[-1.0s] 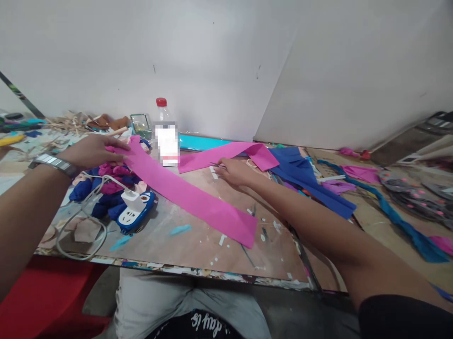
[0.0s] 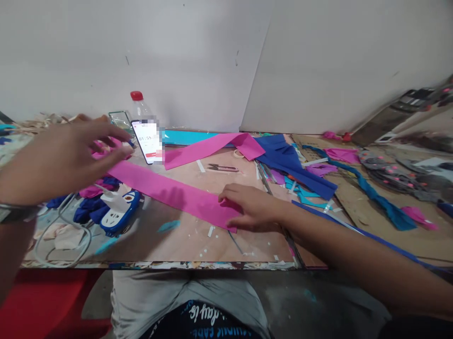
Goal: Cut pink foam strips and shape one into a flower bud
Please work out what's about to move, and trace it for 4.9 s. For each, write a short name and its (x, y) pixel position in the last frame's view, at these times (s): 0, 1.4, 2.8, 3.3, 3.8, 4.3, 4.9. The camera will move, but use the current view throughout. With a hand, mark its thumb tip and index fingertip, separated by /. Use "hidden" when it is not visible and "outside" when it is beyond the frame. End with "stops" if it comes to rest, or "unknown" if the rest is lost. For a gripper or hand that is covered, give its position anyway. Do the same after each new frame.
pink foam strip: (170, 192) (163, 188) (189, 154) (159, 167) (158, 174) (155, 191) (162, 195)
left hand: (143, 158)/(141, 146) (218, 216)/(228, 207) unknown
right hand: (227, 222)/(220, 203) (229, 217)/(231, 221) (251, 204)/(239, 205) (232, 209)/(230, 206) (231, 200)/(237, 205) (229, 206)/(228, 210) (231, 208)/(227, 204)

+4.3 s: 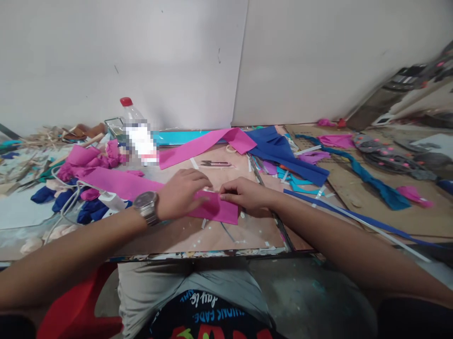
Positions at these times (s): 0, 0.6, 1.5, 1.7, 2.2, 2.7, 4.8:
left hand: (207, 197)/(211, 188) (219, 195)/(213, 199) (215, 196)/(212, 202) (215, 199)/(212, 204) (215, 199)/(211, 205) (215, 199)/(211, 206) (213, 193)/(209, 200)
right hand: (219, 198)/(220, 202) (221, 199)/(218, 196) (219, 195)/(217, 197) (219, 195)/(217, 196) (220, 196)/(217, 195) (220, 196)/(217, 198) (214, 168)/(214, 167)

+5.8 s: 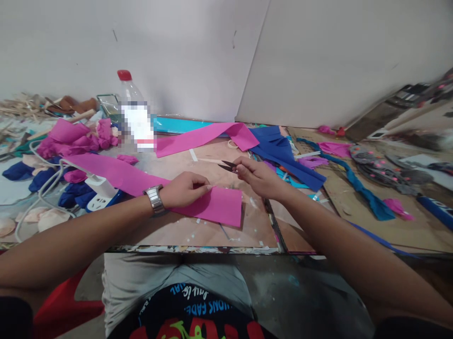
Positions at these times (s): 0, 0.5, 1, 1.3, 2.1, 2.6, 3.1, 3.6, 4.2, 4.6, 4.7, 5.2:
small thread snips: (232, 168) (231, 188) (227, 189) (228, 188) (228, 188) (228, 187) (228, 188) (230, 188) (231, 188) (228, 189) stops
right hand: (234, 165)/(231, 172) (233, 192)/(231, 195) (229, 192)/(231, 199) (229, 191)/(230, 199) (229, 191)/(234, 201) (229, 190)/(236, 201) (229, 190)/(232, 200) (230, 189)/(233, 199) (232, 191)/(232, 197) (230, 192)/(232, 200) (229, 192)/(231, 200) (228, 193)/(227, 199)

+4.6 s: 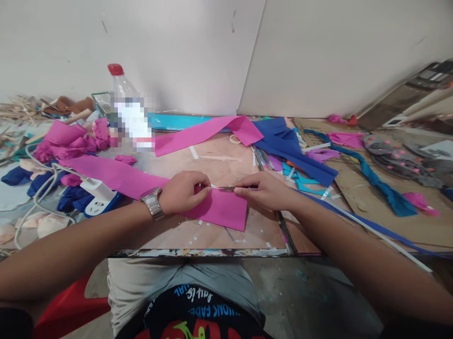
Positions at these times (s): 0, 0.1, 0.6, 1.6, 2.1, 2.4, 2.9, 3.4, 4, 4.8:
small thread snips: (231, 188) (229, 188) (229, 189) (229, 190) (229, 190) (229, 190) (229, 190) (231, 187) (233, 176) (227, 174)
left hand: (207, 190)/(209, 191) (208, 190)/(209, 192) (208, 190)/(209, 192) (209, 191)/(210, 193) (209, 191)/(211, 194) (209, 191)/(210, 194) (209, 191)/(211, 194) (209, 192)/(210, 194) (213, 188)/(213, 191) (208, 176)/(200, 177)

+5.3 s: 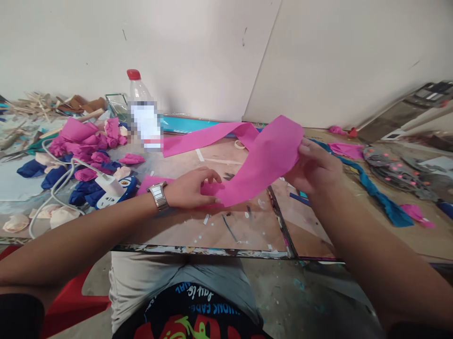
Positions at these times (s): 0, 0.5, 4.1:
pink foam strip: (228, 193) (263, 199) (156, 169)
left hand: (218, 199)/(221, 185) (227, 217)/(231, 179) (137, 144)/(133, 130)

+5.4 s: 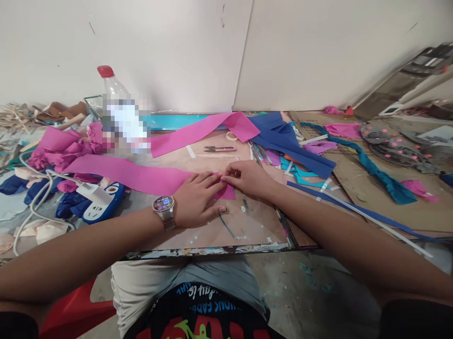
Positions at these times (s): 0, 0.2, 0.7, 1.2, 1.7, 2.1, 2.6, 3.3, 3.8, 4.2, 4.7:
right hand: (223, 178)/(226, 180) (222, 178)/(225, 180) (223, 171)/(223, 179) (237, 178)/(223, 179) (238, 179)/(221, 182) (238, 179)/(221, 183) (238, 179)/(222, 184) (237, 179)/(224, 185) (241, 178)/(233, 186) (241, 176)/(228, 181) (241, 180)/(220, 183)

